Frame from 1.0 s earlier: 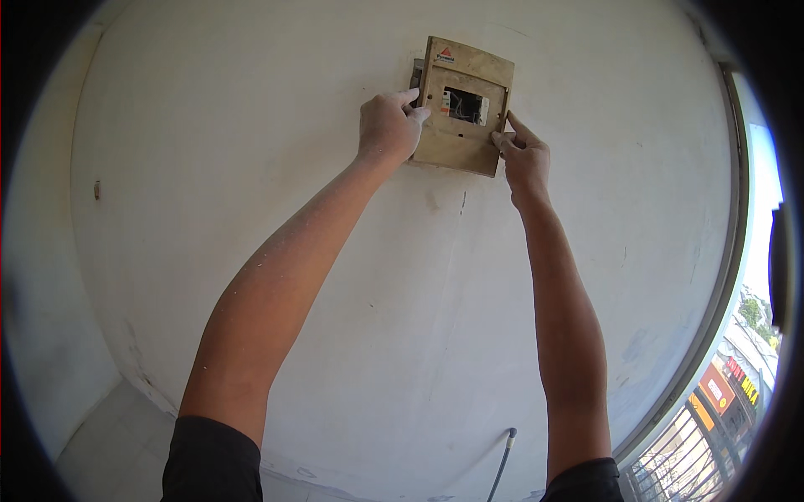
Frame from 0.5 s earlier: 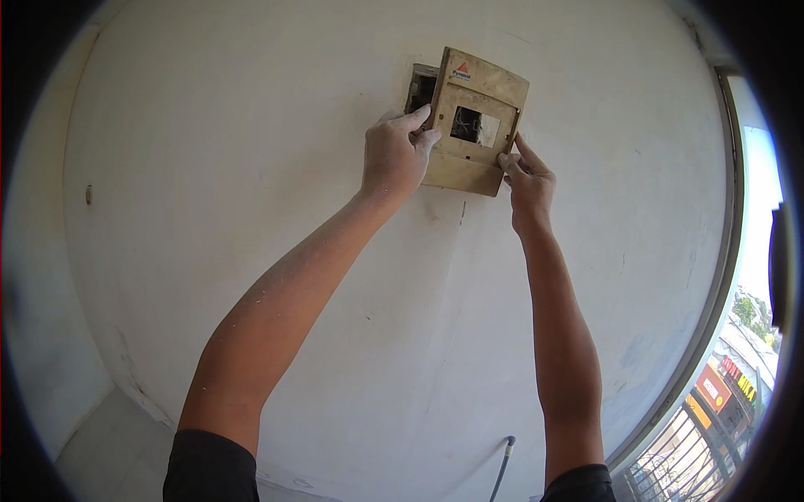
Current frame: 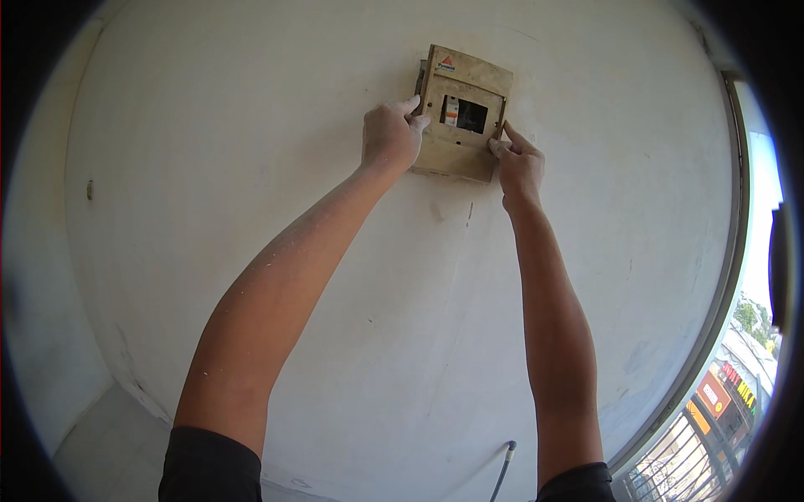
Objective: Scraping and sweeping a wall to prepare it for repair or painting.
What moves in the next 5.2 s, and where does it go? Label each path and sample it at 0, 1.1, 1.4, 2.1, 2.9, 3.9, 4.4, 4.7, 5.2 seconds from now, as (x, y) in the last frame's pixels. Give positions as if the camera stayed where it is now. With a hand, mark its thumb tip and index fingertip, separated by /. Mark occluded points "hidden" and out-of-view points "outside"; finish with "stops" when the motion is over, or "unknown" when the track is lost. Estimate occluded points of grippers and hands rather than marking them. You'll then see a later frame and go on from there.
left hand: (426, 119)/(417, 101) (416, 120)/(409, 106) (417, 121)/(412, 109) (418, 116)/(413, 107) (423, 124)/(422, 90) (427, 147)/(435, 89) (425, 159)/(432, 98) (427, 171)/(432, 110) (429, 150)/(436, 82)
right hand: (496, 144)/(508, 127) (488, 144)/(502, 126) (492, 144)/(504, 127) (494, 140)/(504, 125) (490, 143)/(501, 127) (493, 137)/(502, 118) (490, 164)/(504, 136) (490, 165)/(505, 136) (480, 142)/(498, 84)

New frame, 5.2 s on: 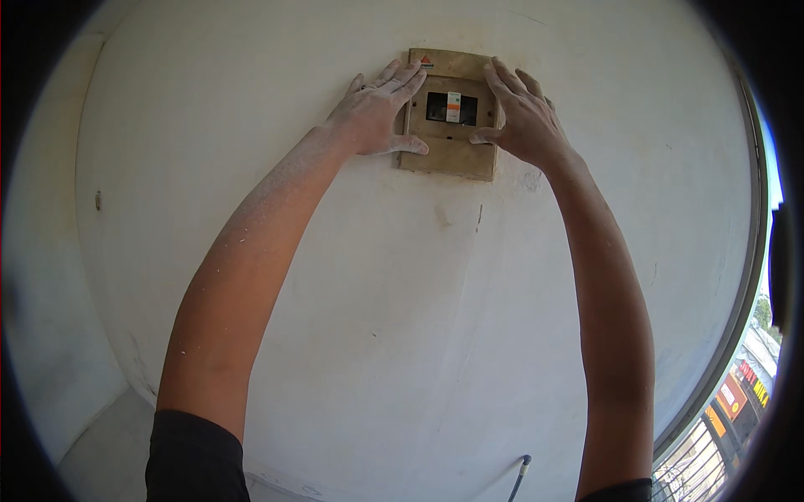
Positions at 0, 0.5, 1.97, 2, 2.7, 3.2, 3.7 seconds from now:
right hand: (478, 133)/(492, 68) (475, 155)/(483, 85) (473, 201)/(494, 149) (472, 197)/(492, 145) (472, 179)/(488, 143) outside (478, 9)/outside

